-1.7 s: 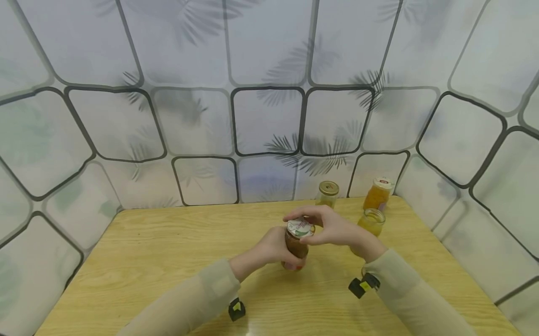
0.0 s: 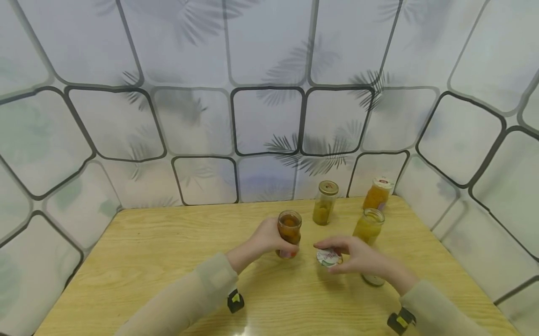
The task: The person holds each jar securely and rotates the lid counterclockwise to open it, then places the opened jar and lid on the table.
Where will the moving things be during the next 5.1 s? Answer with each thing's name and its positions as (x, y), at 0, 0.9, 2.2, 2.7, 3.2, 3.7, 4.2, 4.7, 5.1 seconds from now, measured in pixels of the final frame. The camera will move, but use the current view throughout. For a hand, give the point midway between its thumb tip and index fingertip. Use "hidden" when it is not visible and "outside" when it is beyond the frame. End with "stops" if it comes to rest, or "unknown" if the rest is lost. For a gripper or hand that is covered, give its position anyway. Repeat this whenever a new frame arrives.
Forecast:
jar of dark red fruit: (288, 234) (290, 235) (303, 233) (308, 229) stops
floral patterned lid: (328, 257) (326, 282) stops
left hand: (297, 240) (299, 241) (312, 234) (314, 230) stops
right hand: (320, 257) (315, 285) (315, 286) (314, 287) (314, 287) (314, 287) (314, 287) (317, 273) (321, 219)

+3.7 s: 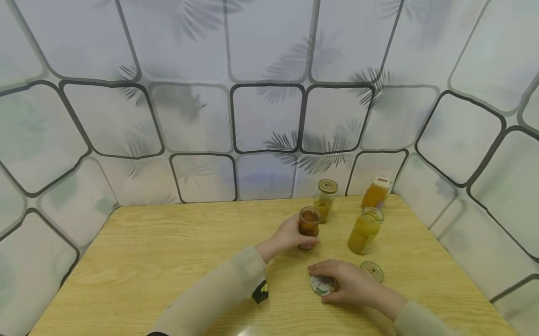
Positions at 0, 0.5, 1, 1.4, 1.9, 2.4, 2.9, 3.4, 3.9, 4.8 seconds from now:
half-full jar of yellow fruit: (324, 203) (324, 203) (324, 203) (324, 203) (324, 203) (324, 203) (323, 203) (324, 202) (324, 202) (328, 188)
gold metal lid: (328, 186) (328, 186) (328, 186) (328, 186) (328, 186) (328, 186) (328, 186) (328, 186) (328, 186) (334, 170)
right hand: (313, 285) (313, 285) (316, 272) (321, 218) (320, 174) (326, 177) (320, 192) (320, 197) (320, 198) (322, 182)

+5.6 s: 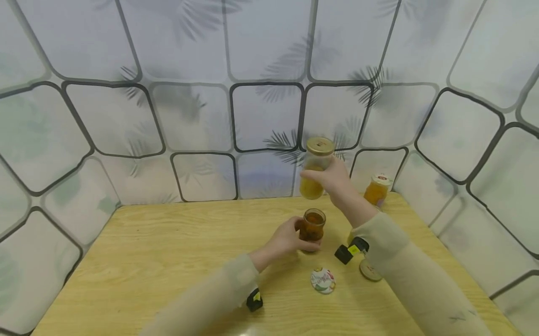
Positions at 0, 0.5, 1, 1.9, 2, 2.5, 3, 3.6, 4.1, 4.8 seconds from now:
half-full jar of yellow fruit: (315, 171) (310, 179) (292, 195) (281, 205) (281, 206) (278, 212) (278, 211) (275, 211) stops
gold metal lid: (320, 146) (314, 153) (295, 168) (283, 179) (284, 180) (279, 186) (278, 185) (272, 186) (262, 186) (250, 206)
left hand: (313, 233) (283, 188) (283, 167) (289, 180) (288, 180) (287, 190) (288, 188) (283, 187) (274, 186) (261, 205)
right hand: (305, 167) (298, 176) (280, 189) (269, 201) (268, 201) (265, 208) stops

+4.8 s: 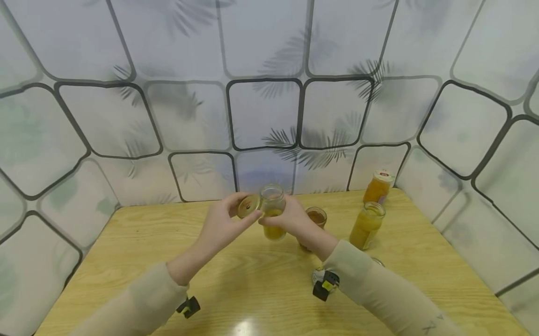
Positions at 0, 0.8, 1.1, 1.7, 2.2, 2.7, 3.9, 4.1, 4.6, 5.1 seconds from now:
half-full jar of yellow fruit: (274, 213) (273, 214) (272, 217) (269, 227) (265, 233) stops
gold metal lid: (248, 206) (255, 258) (260, 275) (266, 289) stops
left hand: (259, 205) (263, 258) (265, 274) (269, 289) (269, 291) (268, 292) (265, 295) stops
right hand: (262, 209) (263, 212) (261, 215) (260, 224) (256, 233) (254, 233) stops

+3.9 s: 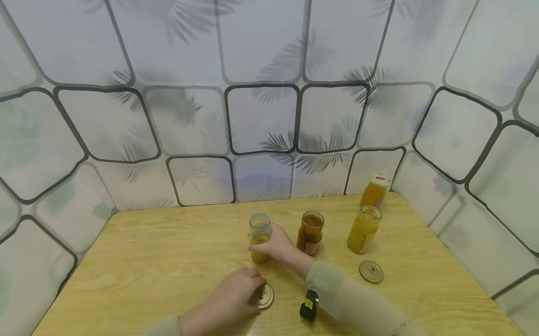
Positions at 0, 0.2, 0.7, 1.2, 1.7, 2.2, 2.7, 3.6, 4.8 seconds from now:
right hand: (250, 237) (250, 237) (251, 237) (249, 237) (251, 232) (255, 211) (274, 174) (347, 132) (391, 180)

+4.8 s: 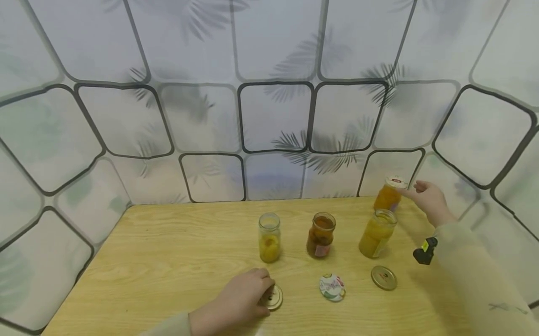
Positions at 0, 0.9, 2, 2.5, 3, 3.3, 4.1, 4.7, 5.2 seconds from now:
orange fruit jar with white lid: (389, 194) (389, 194) (390, 195) (390, 195) (393, 197) (399, 193) (410, 184) (407, 173) (395, 169)
right hand: (408, 183) (384, 200) (386, 199) (381, 200) (385, 202) (390, 198) (404, 183) (396, 170) (385, 165)

